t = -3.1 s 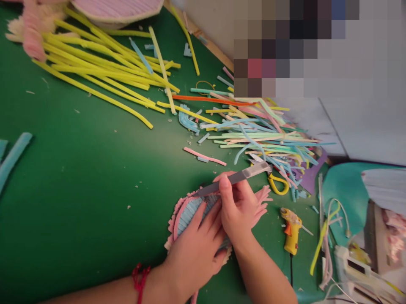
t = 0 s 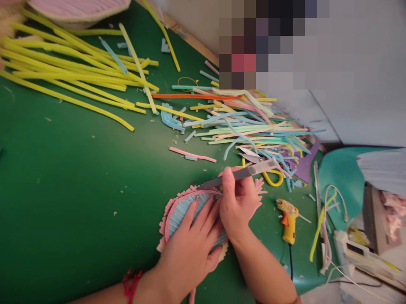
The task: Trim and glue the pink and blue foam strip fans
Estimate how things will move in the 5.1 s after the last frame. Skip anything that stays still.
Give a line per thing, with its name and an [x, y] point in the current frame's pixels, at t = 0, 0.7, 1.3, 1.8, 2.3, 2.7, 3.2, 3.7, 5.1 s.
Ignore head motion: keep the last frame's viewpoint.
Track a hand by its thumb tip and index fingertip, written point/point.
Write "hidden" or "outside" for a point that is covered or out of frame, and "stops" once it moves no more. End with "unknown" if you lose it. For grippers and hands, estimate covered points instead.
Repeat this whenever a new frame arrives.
gray marker pen: [236, 175] [227, 176] [233, 181] [241, 182] [262, 194] [252, 190] [244, 180] [243, 184] [262, 195]
right hand: [225, 172]/[222, 176] [216, 175]/[210, 178] [220, 180]/[216, 183] [229, 179]/[225, 182] [241, 184]/[237, 187] [236, 185]/[229, 187] [234, 173]/[228, 181] [235, 176]/[231, 186] [246, 184]/[247, 193]

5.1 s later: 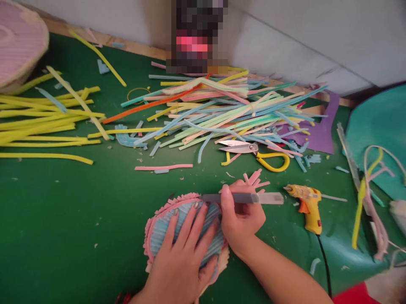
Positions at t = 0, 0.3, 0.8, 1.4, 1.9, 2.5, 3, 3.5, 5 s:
gray marker pen: [241, 198] [244, 202] [242, 204] [305, 293] [252, 269] [294, 284] [296, 294] outside outside
blue fan with pink rim and handle: [184, 234] [184, 234] [184, 234] [184, 234] [188, 229] hidden hidden [270, 297] [301, 260]
left hand: [218, 251]/[216, 221] [218, 252]/[217, 220] [218, 257]/[217, 223] [124, 280]/[136, 266] [147, 254]/[145, 253] unknown
right hand: [222, 188]/[223, 199] [225, 189]/[226, 201] [225, 194]/[220, 196] outside/[282, 267] [247, 280]/[238, 252] [298, 294]/[293, 265] outside/[281, 265] outside outside

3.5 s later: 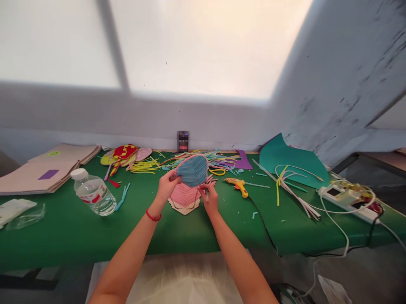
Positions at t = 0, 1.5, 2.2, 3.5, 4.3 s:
gray marker pen: [207, 193] [215, 192] [214, 186] [212, 188] hidden
blue fan with pink rim and handle: [192, 171] [198, 167] [194, 175] [194, 184] [192, 188]
left hand: [183, 177]/[182, 173] [193, 185]/[190, 177] [186, 185]/[186, 180] [185, 190]/[185, 185] unknown
right hand: [199, 189]/[200, 188] [207, 186]/[211, 187] [210, 182]/[209, 180] [206, 184]/[207, 183] [201, 186]/[202, 182]

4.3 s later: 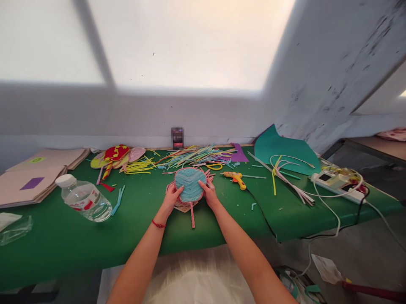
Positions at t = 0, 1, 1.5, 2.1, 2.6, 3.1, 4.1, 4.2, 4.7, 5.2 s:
blue fan with pink rim and handle: [190, 185] [190, 185] [191, 185] [190, 185] [190, 189] [191, 189] [192, 191] [193, 191] [195, 186] [195, 178]
right hand: [200, 182]/[200, 178] [200, 184]/[201, 179] [200, 183]/[201, 178] [200, 182]/[201, 180] [200, 183]/[199, 183] [200, 183]/[200, 183] [200, 183]/[201, 184] [199, 184]/[200, 185] [207, 179]/[208, 181] [206, 179]/[208, 180]

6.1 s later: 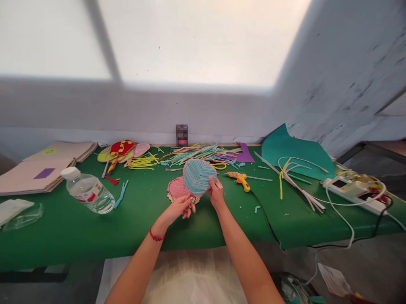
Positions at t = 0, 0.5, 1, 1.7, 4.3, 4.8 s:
gray marker pen: [214, 182] [217, 185] [213, 184] [210, 183] hidden [186, 167]
blue fan with pink rim and handle: [199, 177] [200, 175] [142, 141] [128, 153] stops
yellow hot glue gun: [240, 179] [240, 179] [240, 179] [240, 179] [197, 179] [199, 179]
left hand: [194, 198]/[195, 201] [186, 190]/[185, 195] [139, 163]/[143, 166] [144, 162]/[141, 158] unknown
right hand: [211, 177]/[208, 174] [210, 178]/[210, 175] [206, 179]/[208, 178] [203, 182]/[205, 177] [190, 186]/[199, 178] [192, 185]/[200, 181]

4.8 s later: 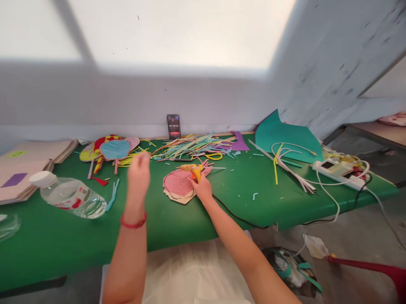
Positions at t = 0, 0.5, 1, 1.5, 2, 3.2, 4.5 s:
pink and cream strip panel: [180, 185] [180, 182] [179, 179] [172, 172] [173, 173] [178, 181] [178, 183]
yellow hot glue gun: [196, 172] [197, 170] [207, 165] [233, 163] hidden [227, 163] [227, 163]
yellow-handled scissors: [207, 155] [207, 155] [207, 155] [207, 155] [207, 155] [201, 153] [192, 154]
right hand: [189, 179]/[197, 174] [191, 177]/[199, 173] [200, 172]/[209, 169] [234, 169]/[235, 167] [223, 160]/[218, 159] [211, 157]/[208, 154] [191, 156]/[196, 155]

